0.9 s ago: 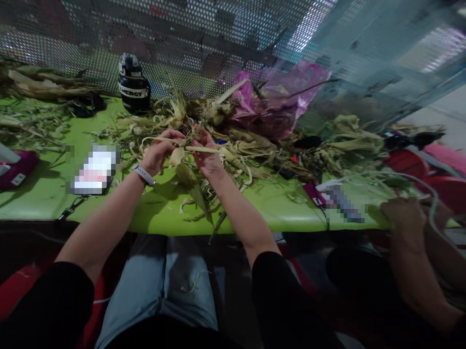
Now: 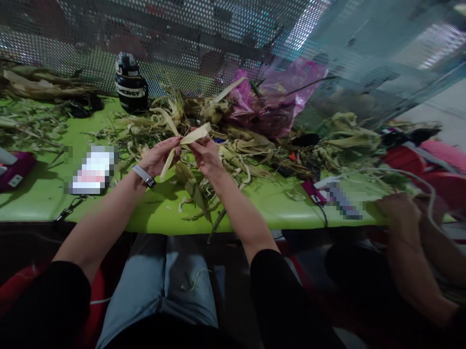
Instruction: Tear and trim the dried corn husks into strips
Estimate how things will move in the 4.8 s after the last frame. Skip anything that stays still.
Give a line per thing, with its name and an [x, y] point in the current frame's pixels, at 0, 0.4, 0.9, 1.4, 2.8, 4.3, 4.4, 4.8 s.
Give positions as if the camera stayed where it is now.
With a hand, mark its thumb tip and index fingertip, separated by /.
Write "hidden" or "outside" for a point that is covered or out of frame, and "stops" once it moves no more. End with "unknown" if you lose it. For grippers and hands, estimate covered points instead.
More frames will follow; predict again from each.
pale corn husk strips: [181, 141] [183, 146] [188, 141] [185, 140] [167, 140] [173, 139] [177, 144] [181, 142]
left hand: [181, 141]/[181, 141] [185, 146]/[182, 146] [187, 144]/[187, 141] [188, 143]/[186, 145] [172, 141]/[165, 132] [175, 143]/[170, 137] unknown
right hand: [189, 140]/[192, 133] [193, 138]/[198, 131] [190, 139]/[193, 136] [197, 133]/[194, 135] [175, 151]/[177, 155] [180, 148]/[182, 150] [179, 149]/[182, 150] [184, 143]/[187, 146]

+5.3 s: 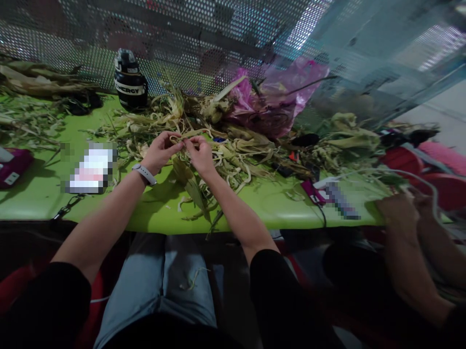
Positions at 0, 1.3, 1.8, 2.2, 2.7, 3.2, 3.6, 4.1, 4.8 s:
pale corn husk strips: [183, 140] [171, 135] [179, 140] stops
left hand: [184, 146]/[180, 139] [172, 138]/[166, 139] [179, 149]/[176, 151] [181, 147]/[178, 147] [180, 146]/[175, 149] [183, 150]/[180, 149] stops
right hand: [185, 138]/[189, 143] [176, 148]/[183, 137] [183, 142]/[183, 146] [186, 139]/[190, 142] [188, 139]/[189, 139] [184, 142]/[185, 143] [186, 140]/[179, 137] [184, 141]/[184, 144] [183, 143]/[182, 147]

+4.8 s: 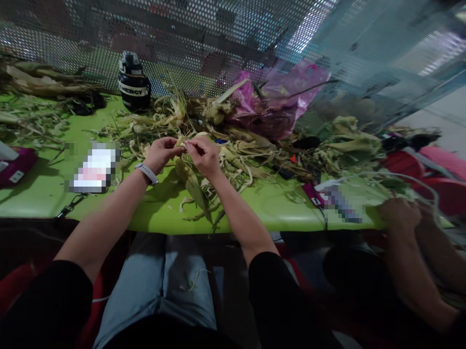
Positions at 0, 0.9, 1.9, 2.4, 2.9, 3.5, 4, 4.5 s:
pale corn husk strips: [183, 142] [183, 141] [183, 142] [191, 150] [194, 157] [200, 164] [192, 144] [192, 143]
left hand: [188, 151]/[181, 148] [189, 152]/[181, 146] [189, 151]/[183, 150] [196, 162]/[190, 162] [197, 168]/[191, 169] [199, 167]/[189, 171] [195, 150]/[187, 157] [199, 159]/[187, 162]
right hand: [186, 144]/[184, 148] [186, 144]/[186, 147] [186, 144]/[186, 142] [192, 140]/[195, 149] [188, 147]/[189, 153] [188, 142]/[187, 150] [207, 127]/[193, 141] [195, 133]/[194, 141]

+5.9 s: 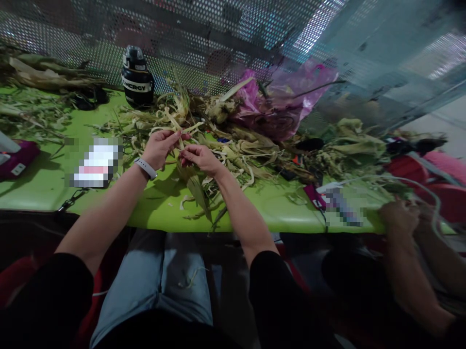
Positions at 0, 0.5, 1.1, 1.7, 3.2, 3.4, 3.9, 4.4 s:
pale corn husk strips: [181, 135] [185, 140] [196, 146] [194, 139] [183, 135] [182, 134] [180, 135] [178, 132]
left hand: [183, 131]/[181, 138] [192, 147]/[188, 148] [205, 164]/[192, 169] [197, 142]/[194, 153] [192, 141]/[188, 144] [189, 139]/[184, 142] [188, 137]/[182, 139] [179, 128]/[180, 134]
right hand: [180, 153]/[181, 159] [188, 143]/[188, 151] [187, 139]/[188, 146] unknown

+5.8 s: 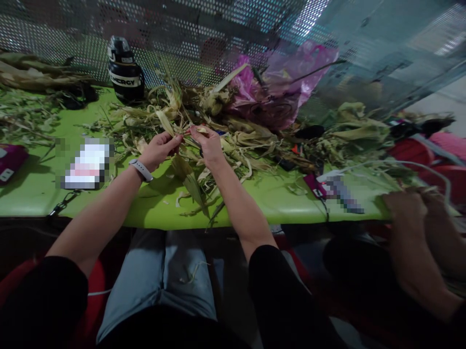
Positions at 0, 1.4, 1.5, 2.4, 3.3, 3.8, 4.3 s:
pale corn husk strips: [179, 134] [171, 129] [171, 129] [172, 130] [164, 126] [163, 126] [179, 134]
left hand: [185, 137]/[178, 146] [177, 129]/[178, 131] [175, 128]/[177, 130] [175, 128]/[174, 133] [168, 124]/[165, 127] [170, 129]/[167, 121] [187, 140]/[184, 145]
right hand: [190, 127]/[189, 131] [170, 149]/[177, 154] [170, 148]/[177, 155] [189, 126]/[189, 145] [173, 143]/[175, 152] [172, 143]/[175, 145] [191, 124]/[186, 136]

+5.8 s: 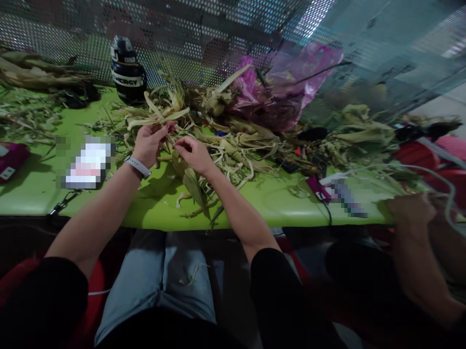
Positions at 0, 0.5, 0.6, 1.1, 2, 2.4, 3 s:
pale corn husk strips: [163, 123] [170, 128] [173, 130] [178, 131] [178, 133] [183, 130] [182, 128]
left hand: [171, 127]/[170, 124] [173, 134]/[174, 130] [175, 138]/[179, 133] [175, 138]/[182, 137] [178, 148]/[176, 143] [181, 145]/[183, 140] [181, 137]/[175, 131]
right hand: [171, 145]/[175, 148] [181, 139]/[182, 138] [182, 138]/[183, 137] [182, 133]/[182, 135] [180, 138]/[181, 138] [185, 131]/[186, 133] [184, 132]/[185, 132]

